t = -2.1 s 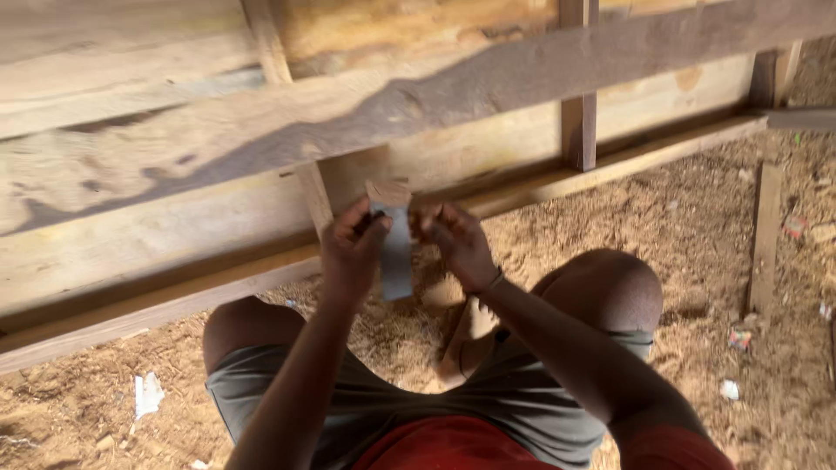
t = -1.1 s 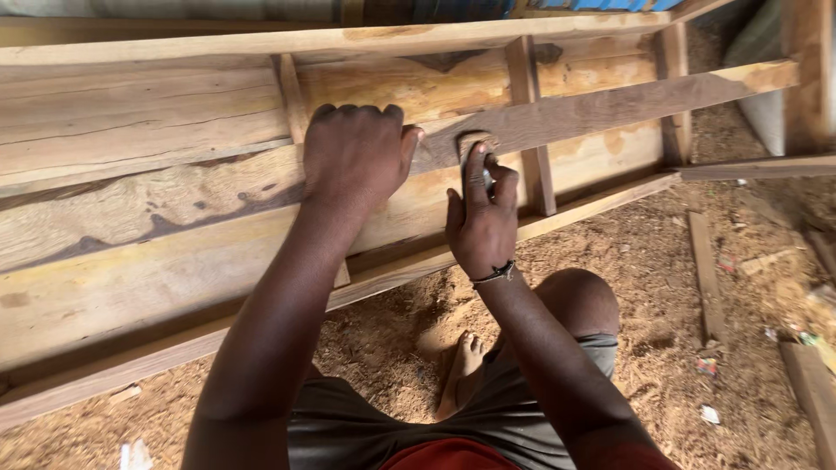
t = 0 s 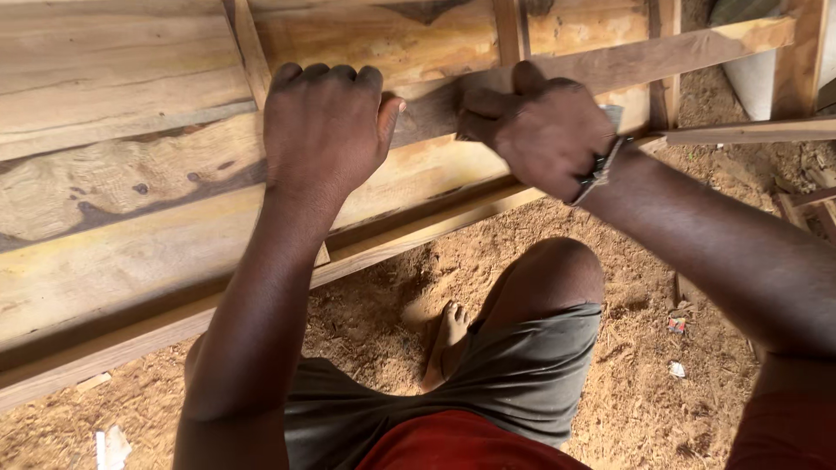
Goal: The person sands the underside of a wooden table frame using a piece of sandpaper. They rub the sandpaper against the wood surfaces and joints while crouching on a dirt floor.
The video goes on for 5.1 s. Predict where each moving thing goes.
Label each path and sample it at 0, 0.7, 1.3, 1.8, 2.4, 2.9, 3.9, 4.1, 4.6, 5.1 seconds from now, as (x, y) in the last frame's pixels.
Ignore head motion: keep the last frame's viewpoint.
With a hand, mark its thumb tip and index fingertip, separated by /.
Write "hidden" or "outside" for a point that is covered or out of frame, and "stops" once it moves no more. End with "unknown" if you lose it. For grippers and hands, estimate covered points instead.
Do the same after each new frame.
flat grey sanding/scraping strip with brown tip: (529, 112) (455, 182) (408, 164) hidden hidden (408, 201) (377, 216) (354, 215) (323, 198) (363, 193)
left hand: (399, 102)/(356, 104) (391, 101)/(351, 108) (386, 99)/(348, 108) (394, 98)/(358, 103) (396, 108)/(363, 110) (328, 221)/(333, 209) (286, 256)/(282, 242) stops
right hand: (517, 142)/(490, 132) (444, 170)/(434, 153) (401, 179)/(405, 165) (388, 128)/(396, 117) (405, 128)/(418, 127) (403, 193)/(390, 184) (367, 202)/(345, 195) (360, 233)/(334, 218) (349, 235)/(328, 244) (379, 201)/(352, 203)

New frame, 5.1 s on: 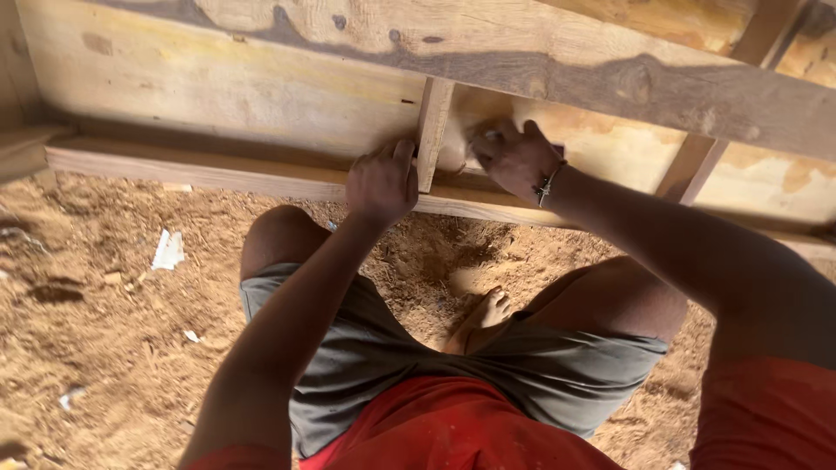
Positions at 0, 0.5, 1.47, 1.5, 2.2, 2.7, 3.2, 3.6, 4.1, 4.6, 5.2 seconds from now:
flat grey sanding/scraping strip with brown tip: (504, 142) hidden hidden hidden (494, 162) (508, 162) (521, 162) (532, 150) (504, 171) (531, 178) (547, 160)
right hand: (515, 159)/(487, 146) (452, 178)/(444, 161) (464, 190)/(460, 188) (465, 191)/(461, 189) (500, 176)/(478, 165) (473, 174)/(461, 152) (521, 192)/(504, 164) (556, 173)/(524, 162) (504, 184)/(482, 168) (540, 196)/(521, 182) (543, 155)/(528, 142)

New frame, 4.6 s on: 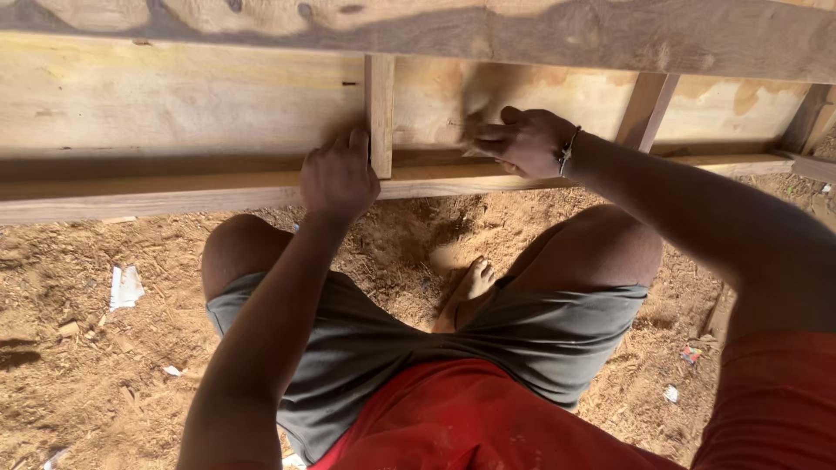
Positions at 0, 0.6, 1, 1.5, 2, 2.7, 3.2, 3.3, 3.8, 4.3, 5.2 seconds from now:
flat grey sanding/scraping strip with brown tip: (494, 138) (506, 116) (484, 143) hidden hidden hidden (405, 132) (406, 132) (411, 137) (473, 135) (597, 131)
right hand: (506, 155)/(485, 144) (502, 112)/(484, 101) (507, 149)/(480, 139) (429, 157)/(391, 144) (459, 155)/(454, 131) (453, 96)/(434, 79) (418, 158)/(391, 125) (420, 163)/(391, 131) (437, 173)/(426, 167) (438, 164)/(426, 150) (605, 144)/(588, 116)

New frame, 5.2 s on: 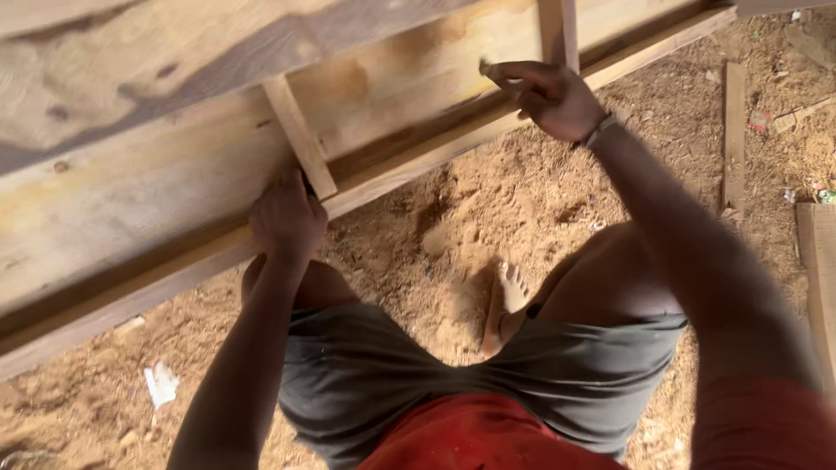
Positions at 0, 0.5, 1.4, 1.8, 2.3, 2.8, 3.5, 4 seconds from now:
flat grey sanding/scraping strip with brown tip: (512, 82) (541, 64) (466, 96) (481, 91) (505, 83) (467, 96) (495, 61) (486, 72)
left hand: (304, 194)/(297, 181) (299, 191)/(301, 187) (268, 189)/(272, 193) (271, 189)/(270, 194) (264, 188)/(267, 190) (259, 186)/(268, 191) (258, 184)/(269, 190) (255, 193)/(266, 197)
right hand: (524, 92)/(497, 70) (538, 56)/(524, 36) (461, 107)/(438, 98) (480, 94)/(463, 83) (509, 52)/(473, 66) (490, 94)/(461, 114) (516, 86)/(482, 103) (510, 86)/(486, 95)

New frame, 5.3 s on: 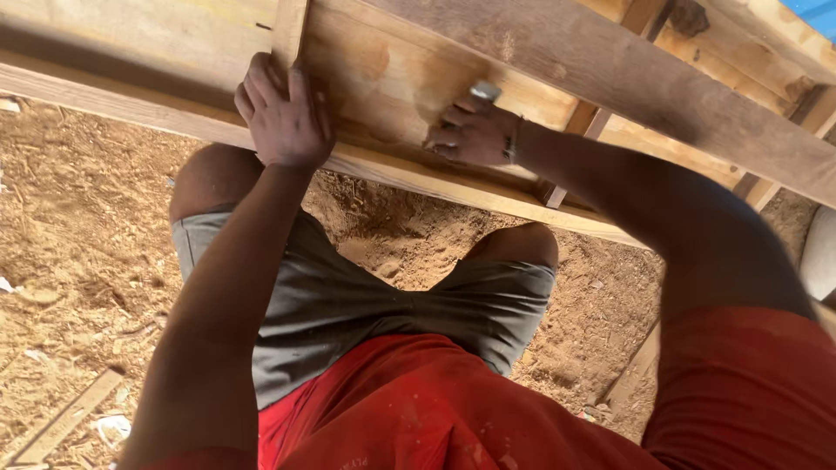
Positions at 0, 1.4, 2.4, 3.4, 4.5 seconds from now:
flat grey sanding/scraping strip with brown tip: (466, 115) (459, 144) (439, 118) hidden (571, 229)
left hand: (313, 93)/(291, 68) (296, 98)/(276, 54) (302, 103)/(283, 70) (310, 98)/(294, 71) (325, 108)/(304, 79)
right hand: (475, 150)/(444, 150) (465, 167)/(463, 157) (429, 144)/(405, 138) (453, 157)/(458, 148) (593, 213)/(580, 202)

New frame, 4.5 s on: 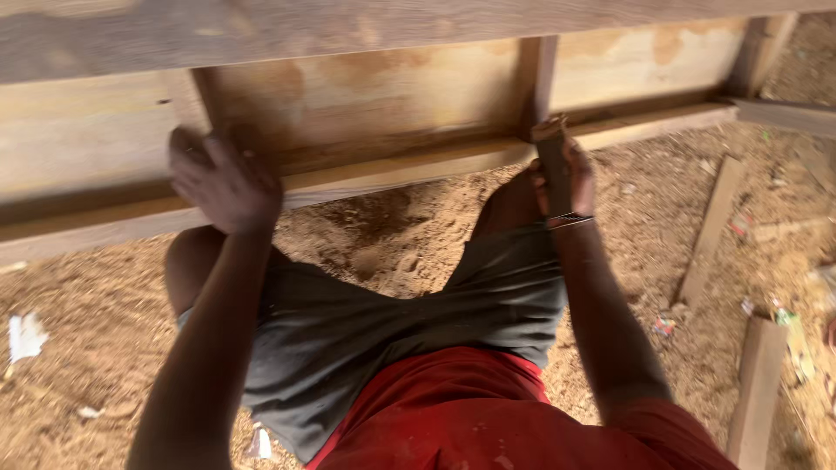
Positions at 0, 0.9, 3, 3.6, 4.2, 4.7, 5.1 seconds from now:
flat grey sanding/scraping strip with brown tip: (555, 167) (539, 148) hidden (429, 174) (495, 98) (524, 124) (525, 125)
left hand: (244, 153)/(210, 134) (228, 183)/(204, 158) (212, 178)/(183, 145) (432, 175)/(430, 154) (490, 114)/(503, 84) (511, 134)/(528, 113) (512, 139)/(536, 123)
right hand: (572, 142)/(556, 133) (533, 154)/(518, 143) (512, 133)/(508, 100) (431, 169)/(443, 138) (573, 155)/(568, 153) (599, 98)/(622, 94) (607, 92)/(623, 91)

